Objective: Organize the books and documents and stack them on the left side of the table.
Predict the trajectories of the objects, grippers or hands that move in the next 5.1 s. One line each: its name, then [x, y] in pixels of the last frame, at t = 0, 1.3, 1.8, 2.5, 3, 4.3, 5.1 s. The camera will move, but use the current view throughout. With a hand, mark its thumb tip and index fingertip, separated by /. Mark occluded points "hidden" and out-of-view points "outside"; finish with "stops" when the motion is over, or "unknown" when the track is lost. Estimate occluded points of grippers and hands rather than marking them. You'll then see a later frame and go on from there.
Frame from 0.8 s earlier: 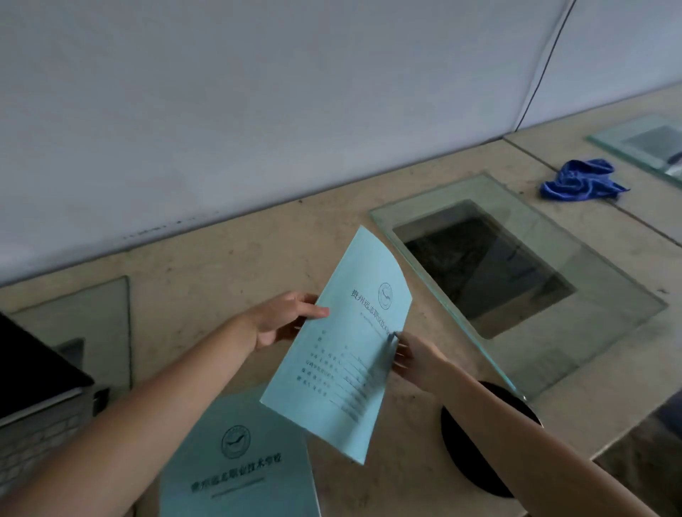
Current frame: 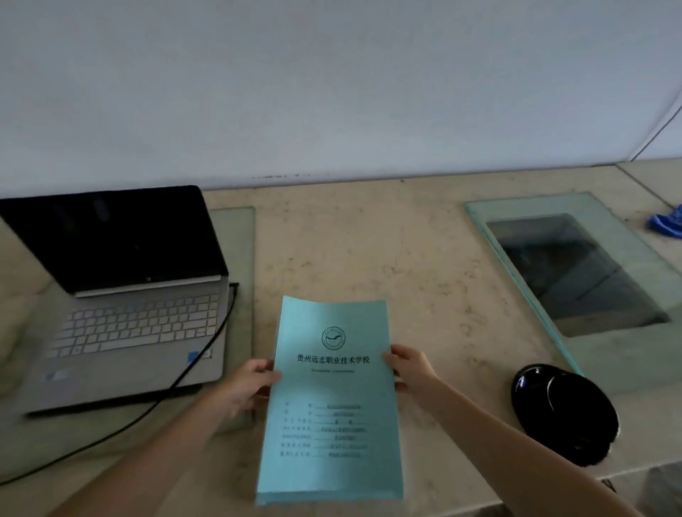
teal booklet: [331, 394] [332, 407] [334, 364] [335, 282] [336, 279] [301, 217] [304, 212]
stack of teal booklets: [330, 498] hidden hidden [333, 214] [335, 212] hidden hidden
left hand: [281, 377]/[283, 372] [295, 365]/[281, 362] [307, 333]/[303, 301] [281, 279]/[283, 256] [278, 292]/[286, 274] [264, 203]/[261, 204] [322, 180]/[311, 151]
right hand: [383, 356]/[377, 353] [383, 371]/[382, 368] [383, 335]/[382, 334] [384, 266]/[388, 257] [397, 279]/[387, 273] [332, 197]/[332, 198] [363, 201]/[379, 172]

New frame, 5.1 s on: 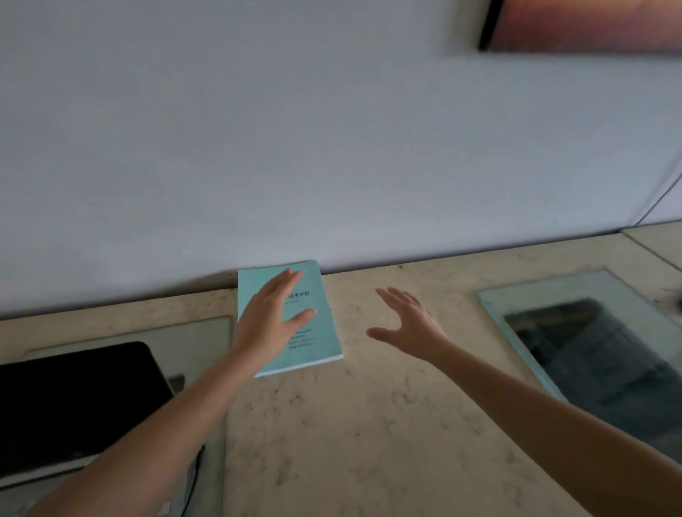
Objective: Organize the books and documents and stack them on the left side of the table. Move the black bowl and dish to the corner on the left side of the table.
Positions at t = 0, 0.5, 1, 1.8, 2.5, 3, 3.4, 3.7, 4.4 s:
left hand: [312, 310]/[298, 271] [581, 513]/[547, 420] outside outside outside outside outside outside outside
right hand: [366, 329]/[382, 285] [613, 487]/[645, 426] outside outside outside outside outside outside outside

